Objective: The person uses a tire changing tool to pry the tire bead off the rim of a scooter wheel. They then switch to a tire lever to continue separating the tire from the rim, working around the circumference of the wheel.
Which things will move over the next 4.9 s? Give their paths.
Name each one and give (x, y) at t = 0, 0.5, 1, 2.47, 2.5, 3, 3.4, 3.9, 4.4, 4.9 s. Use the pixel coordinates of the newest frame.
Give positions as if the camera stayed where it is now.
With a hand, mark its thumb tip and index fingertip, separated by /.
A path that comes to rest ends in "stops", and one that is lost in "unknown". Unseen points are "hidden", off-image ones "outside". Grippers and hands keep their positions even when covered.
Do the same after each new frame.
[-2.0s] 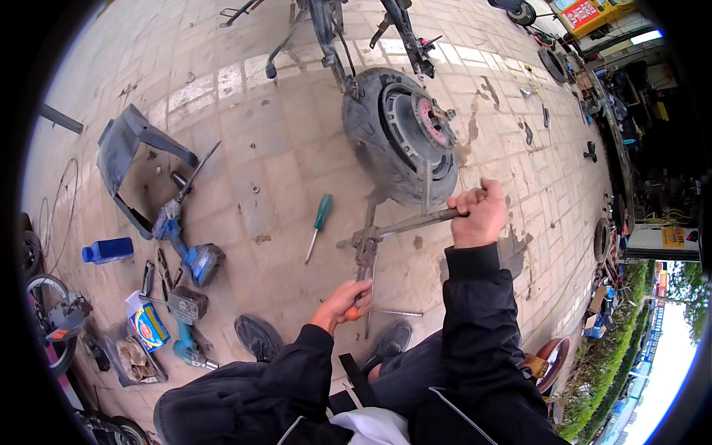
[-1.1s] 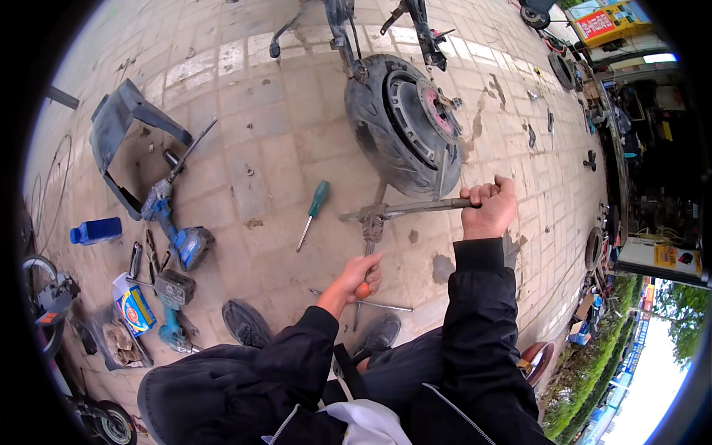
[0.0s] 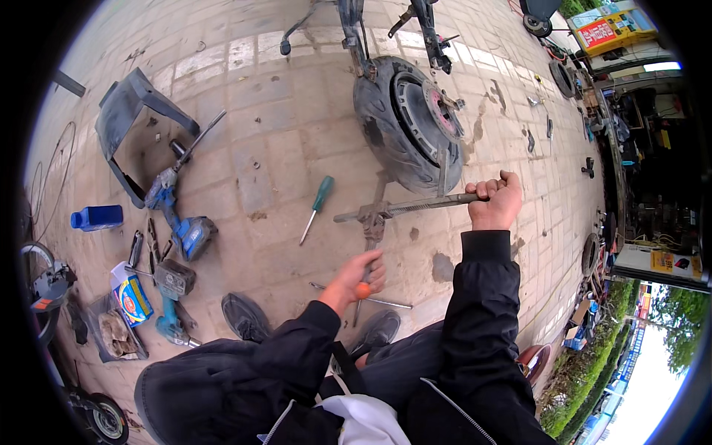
scooter wheel with black tire: (409, 125) (409, 125) (409, 125) (391, 135) (387, 135) (400, 143) (411, 137) (389, 119) (396, 86) (392, 87)
metal ratchet bead breaker with orange knob: (376, 214) (374, 215) (375, 213) (355, 292) stops
left hand: (379, 247)/(372, 267) (396, 247)/(388, 264) (407, 216)/(409, 231) (362, 118)/(352, 125) (362, 120)/(351, 126) (399, 117)/(380, 132) (448, 116)/(419, 128) (453, 77)/(419, 82) (424, 49)/(403, 26) (408, 57)/(397, 21)
right hand: (503, 171)/(503, 190) (497, 170)/(498, 189) (487, 167)/(486, 184) (418, 204)/(406, 213) (417, 204)/(398, 213) (454, 196)/(435, 197) (470, 190)/(440, 194) (434, 183)/(402, 181) (466, 150)/(435, 153) (376, 273)/(382, 272)

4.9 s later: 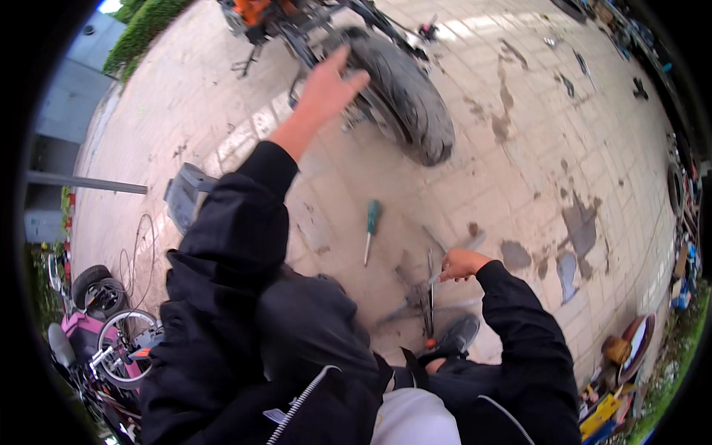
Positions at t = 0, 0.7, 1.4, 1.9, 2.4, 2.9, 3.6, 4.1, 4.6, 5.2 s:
metal ratchet bead breaker with orange knob: (421, 297) (421, 294) (425, 262) (429, 220) (431, 211) (430, 199) (466, 197) (474, 193) (471, 191) (427, 202)
left hand: (367, 76)/(345, 48) (360, 67)/(351, 37) (401, 291)/(394, 271) (416, 267)/(389, 259) (453, 248)/(448, 260) (450, 233)/(447, 247) (503, 221)/(499, 234) (507, 222)/(511, 229) (514, 215)/(525, 228) (476, 218)/(489, 234)
right hand: (441, 277)/(450, 274) (467, 254)/(467, 248) (512, 234)/(513, 220) (513, 192)/(519, 176) (516, 168)/(519, 153) (513, 159)/(516, 145) (523, 165)/(534, 154) (524, 157)/(531, 145) (522, 159)/(530, 146) (505, 185)/(517, 172)

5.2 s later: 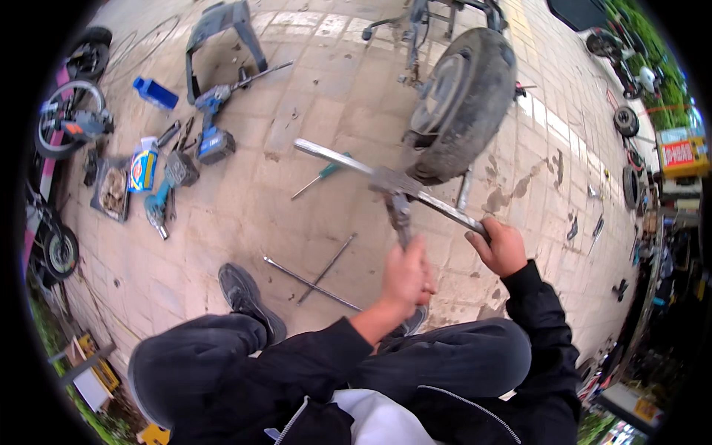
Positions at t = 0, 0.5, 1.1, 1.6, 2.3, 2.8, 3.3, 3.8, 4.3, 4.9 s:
metal ratchet bead breaker with orange knob: (395, 185) (357, 160) (354, 162) (359, 160) (363, 168) (349, 160) (354, 159) (356, 173) (352, 174) (358, 173)
left hand: (421, 236)/(420, 259) (354, 202)/(364, 226) (370, 199)/(382, 222) (311, 188)/(292, 196) (327, 218)/(306, 221) (297, 187)/(278, 176) (300, 181)/(285, 170) (344, 238)/(330, 243) (303, 198)/(285, 193) (317, 212)/(292, 211)
right hand: (466, 236)/(483, 237) (426, 221)/(437, 243) (417, 230)/(428, 240) (427, 229)/(441, 237) (428, 231)/(447, 244) (417, 234)/(429, 245) (421, 232)/(428, 245) (422, 229)/(441, 242) (420, 233)/(436, 243) (424, 229)/(443, 239)

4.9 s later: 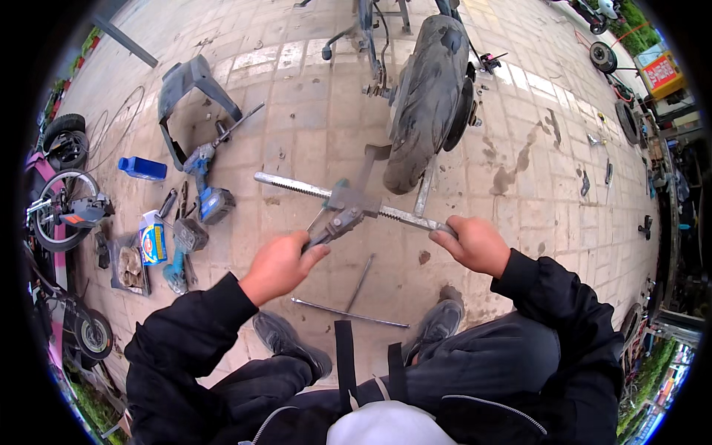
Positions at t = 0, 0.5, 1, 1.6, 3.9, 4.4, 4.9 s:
metal ratchet bead breaker with orange knob: (355, 201) (285, 182) (287, 183) (310, 184) hidden (356, 152) (383, 159)
left hand: (325, 251)/(302, 254) (245, 222)/(228, 217) (257, 236)/(246, 244) (282, 245)/(276, 259) (364, 235)/(358, 248) (346, 218)/(343, 230) (345, 213)/(337, 238)
right hand: (434, 238)/(456, 241) (446, 241)/(467, 239) (446, 239)/(465, 239) (461, 237)/(476, 237) unknown

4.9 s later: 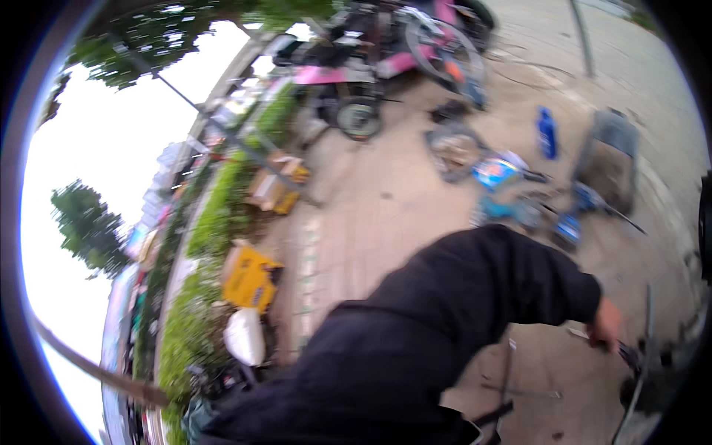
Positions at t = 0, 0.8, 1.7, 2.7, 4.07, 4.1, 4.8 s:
metal ratchet bead breaker with orange knob: (643, 358) (620, 375) (617, 387) (635, 365) (603, 398) (602, 399) (608, 406)
left hand: (611, 358)/(589, 360) (581, 392)/(550, 386) (587, 387)/(555, 379) (583, 406)/(561, 415) (611, 335)/(606, 348) (612, 335)/(607, 348) (623, 338)/(615, 355)
right hand: (607, 442)/(608, 444) outside outside (612, 441)/outside outside outside outside

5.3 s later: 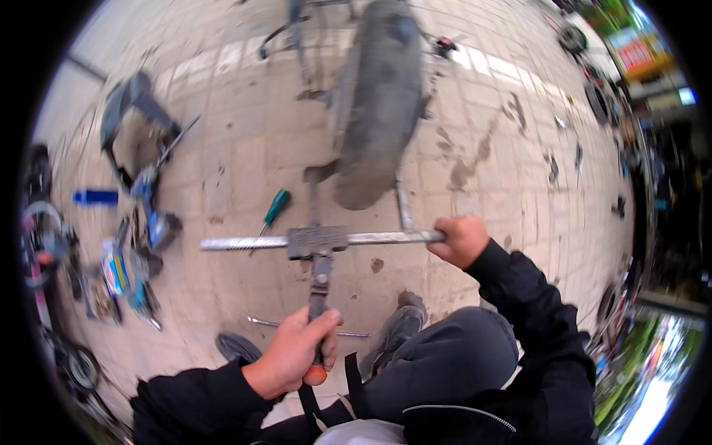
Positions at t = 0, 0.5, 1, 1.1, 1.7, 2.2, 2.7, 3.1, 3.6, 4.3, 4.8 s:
metal ratchet bead breaker with orange knob: (317, 241) (308, 244) (312, 244) (313, 243) (321, 225) (304, 227) (310, 235) (311, 238) (312, 225) (311, 227) (318, 222)
left hand: (334, 312)/(336, 326) (320, 315)/(319, 338) (371, 297)/(369, 323) (373, 291)/(372, 319) (318, 299)/(334, 318) (304, 294)/(327, 312) (304, 297)/(324, 317) (321, 292)/(341, 324) (314, 289)/(330, 314) (322, 289)/(351, 308) (320, 281)/(342, 307)
right hand: (434, 243)/(444, 239) (424, 241)/(432, 238) (425, 240)/(434, 238) (425, 241)/(434, 239) (421, 256)/(448, 247) (412, 245)/(440, 239) (406, 240)/(434, 229) (408, 244)/(436, 237) (407, 239)/(435, 233) (408, 238)/(441, 235) (408, 236)/(436, 231)

